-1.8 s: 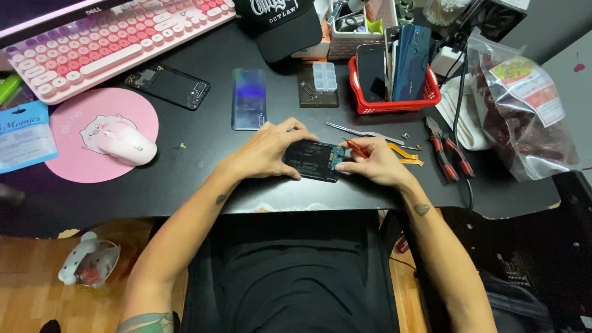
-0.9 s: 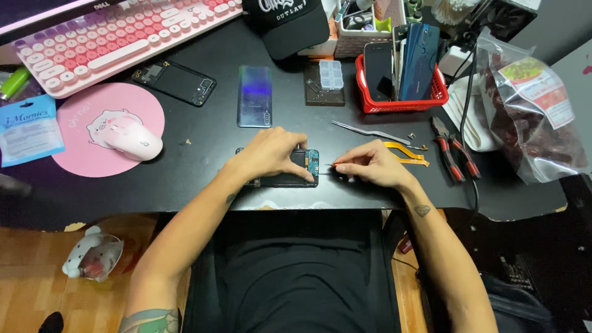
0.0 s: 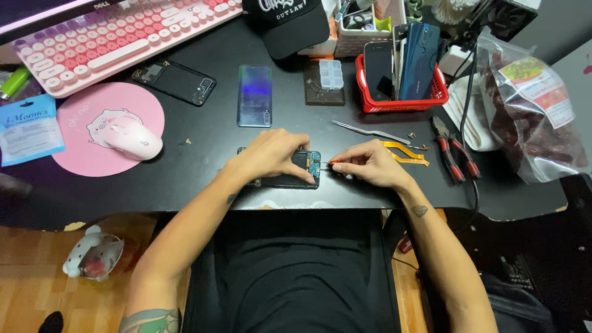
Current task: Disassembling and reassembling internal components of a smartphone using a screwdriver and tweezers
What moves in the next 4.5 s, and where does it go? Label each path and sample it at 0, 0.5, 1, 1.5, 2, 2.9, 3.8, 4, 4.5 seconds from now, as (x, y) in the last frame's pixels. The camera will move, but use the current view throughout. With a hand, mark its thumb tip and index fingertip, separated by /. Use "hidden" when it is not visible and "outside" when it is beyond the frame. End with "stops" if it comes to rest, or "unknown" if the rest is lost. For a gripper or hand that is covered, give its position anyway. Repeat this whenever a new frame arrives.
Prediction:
red precision screwdriver: (348, 164) (354, 154) (353, 148) (350, 152) (346, 156) (356, 141) stops
small blue charging board: (314, 165) (319, 154) (323, 171) (327, 158) (323, 156) (331, 151) (331, 155) (332, 153) (334, 151)
left hand: (311, 188)/(301, 156) (312, 187)/(303, 155) (314, 184)/(305, 152) (309, 179)/(298, 148) (321, 166)/(320, 151) (324, 157)/(328, 145) (326, 165)/(328, 150) (326, 162)/(327, 149) (324, 144)/(326, 154)
right hand: (334, 171)/(330, 166) (340, 160)/(335, 157) (334, 177)/(334, 152) (331, 166)/(328, 155) (329, 164)/(330, 154) (341, 154)/(341, 143) (342, 153)/(343, 145) (344, 152)/(343, 145) (345, 149)/(343, 150)

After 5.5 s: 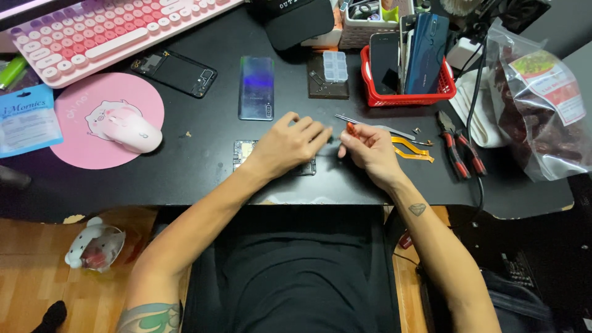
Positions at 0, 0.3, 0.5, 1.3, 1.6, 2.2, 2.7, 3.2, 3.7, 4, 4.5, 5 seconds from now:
opened black smartphone chassis: (275, 158) (275, 158) (275, 158) (277, 166) (276, 169) (285, 166) (288, 167) (289, 168) (289, 169) (287, 167) (290, 171) (300, 206)
red precision screwdriver: (352, 130) (352, 132) (352, 131) (344, 151) (336, 155) (350, 148) (350, 148) (349, 147) (349, 148) (351, 148) (356, 144) (385, 158)
small blue charging board: (330, 140) (288, 114) stops
blue phone motherboard with metal shields: (244, 151) hidden hidden hidden hidden hidden hidden hidden hidden hidden (261, 181) (258, 219)
left hand: (324, 137)/(321, 137) (286, 116)/(288, 107) (292, 122)/(298, 89) (274, 180)/(273, 156) (289, 192)/(291, 153) (302, 190)/(306, 150) (306, 193)/(316, 153) (306, 192)/(318, 152) (306, 193)/(318, 154) (305, 193)/(317, 152) (306, 199)/(317, 159) (329, 226)/(338, 204)
right hand: (340, 135)/(338, 138) (343, 135)/(338, 135) (342, 135)/(338, 136) (327, 168)/(340, 160) (314, 182)/(338, 164) (321, 169)/(346, 158) (322, 164)/(347, 160) (321, 164)/(345, 161) (322, 164)/(346, 161) (322, 162)/(348, 162) (333, 157)/(355, 155) (347, 185)/(381, 174)

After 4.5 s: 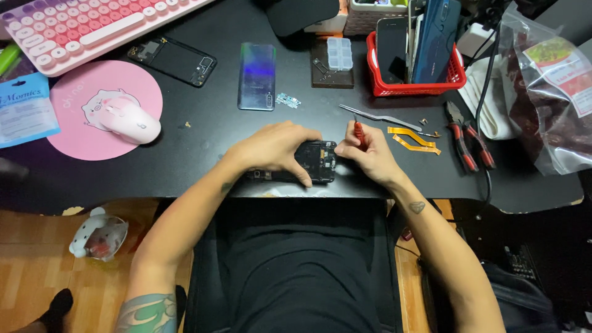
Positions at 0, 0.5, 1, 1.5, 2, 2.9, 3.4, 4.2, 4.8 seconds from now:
opened black smartphone chassis: (291, 162) (301, 198) (308, 213) (307, 215) (307, 214) (288, 156) stops
red precision screwdriver: (360, 134) (389, 149) (396, 158) (398, 160) (398, 162) (373, 145) (368, 152) stops
blue phone motherboard with metal shields: (261, 172) (258, 212) (262, 232) (261, 235) (260, 233) (259, 170) (257, 137) stops
left hand: (307, 191)/(319, 150) (331, 219)/(340, 196) (347, 227)/(327, 202) (349, 231)/(334, 205) (348, 231)/(338, 203) (312, 170)/(319, 134) (321, 170)/(327, 137) (323, 171)/(330, 142) (323, 171)/(330, 141)
right hand: (335, 147)/(359, 145) (350, 176)/(386, 165) (359, 187)/(392, 178) (358, 188)/(393, 181) (359, 191)/(394, 184) (358, 147)/(356, 141) (356, 158)/(354, 155) stops

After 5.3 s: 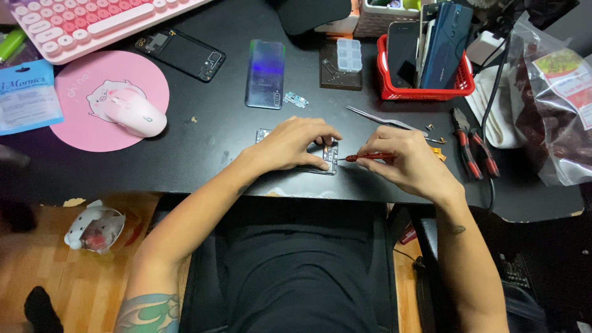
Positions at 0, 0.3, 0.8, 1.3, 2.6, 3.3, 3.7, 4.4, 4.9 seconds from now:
red precision screwdriver: (372, 156) (372, 158) (365, 153) (345, 152) (345, 154) (350, 151) (351, 151) (347, 151) (329, 152)
left hand: (329, 172)/(337, 142) (328, 172)/(335, 142) (328, 172)/(336, 142) (320, 185)/(334, 141) (319, 184)/(325, 145) (320, 186)/(328, 145) (320, 186)/(328, 150) (337, 176)/(332, 148) (338, 165)/(343, 145)
right hand: (361, 163)/(358, 159) (360, 163)/(356, 159) (357, 158)/(357, 157) (345, 142)/(344, 143) (337, 142)/(340, 134) (344, 165)/(338, 135) (352, 165)/(340, 134) (345, 153)/(344, 130) (335, 148)/(335, 127)

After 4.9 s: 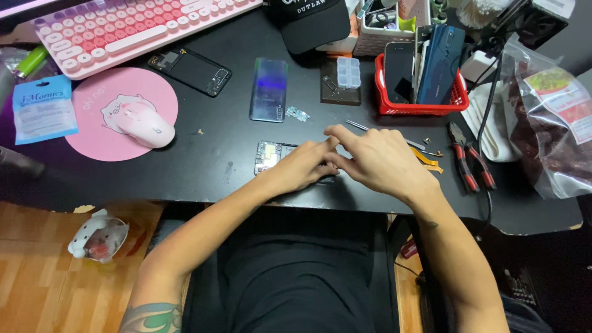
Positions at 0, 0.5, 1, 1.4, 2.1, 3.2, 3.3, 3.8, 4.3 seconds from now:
opened black smartphone chassis: (296, 161) (293, 160) (297, 162) (301, 162) (301, 162) (318, 164) (322, 161) (329, 160) (327, 169)
red precision screwdriver: (328, 163) (310, 163) (351, 134) (393, 133) (391, 142) (378, 158) (385, 160) (370, 166) (378, 150)
blue phone motherboard with metal shields: (267, 155) (264, 154) (269, 156) (279, 154) (279, 154) (292, 154) (303, 141) (348, 128) (347, 139)
left hand: (338, 176)/(342, 157) (333, 169)/(331, 159) (339, 167)/(341, 156) (339, 130)/(339, 120) (343, 84)/(324, 73) (294, 180)/(293, 141) (299, 167)/(282, 115) (344, 140)/(343, 140) (345, 168)/(347, 145)
right hand: (334, 159)/(334, 139) (331, 170)/(322, 150) (343, 138)/(346, 142) (410, 109)/(399, 121) (398, 122)/(392, 136) (347, 168)/(382, 174) (351, 177)/(390, 174) (333, 180)/(365, 186) (353, 156)/(354, 136)

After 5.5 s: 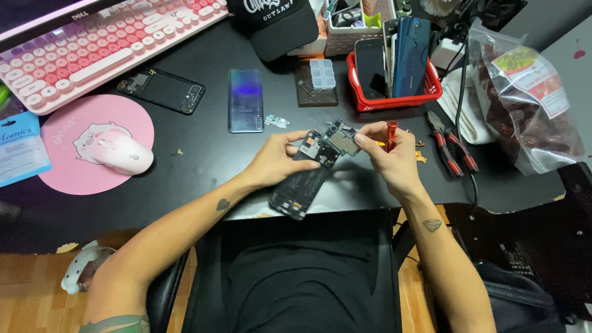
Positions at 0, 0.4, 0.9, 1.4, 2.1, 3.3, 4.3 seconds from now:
opened black smartphone chassis: (304, 176) (280, 161) stops
red precision screwdriver: (391, 137) (403, 145) (413, 168) (415, 192) (423, 201) (431, 214) (412, 194)
blue phone motherboard with metal shields: (341, 140) (344, 149) (342, 165) (339, 203) (339, 209) (344, 219) (330, 206)
left hand: (317, 167)/(318, 137) (291, 157)/(290, 132) (324, 181)/(336, 141) (353, 230)/(353, 176) (353, 232)/(352, 183) (347, 263)/(357, 191) (341, 246)/(340, 179)
right hand: (356, 136)/(359, 134) (361, 147)/(364, 143) (362, 161)/(366, 156) (375, 181)/(348, 180) (375, 197)/(358, 188) (379, 218)/(366, 205) (361, 195)/(347, 189)

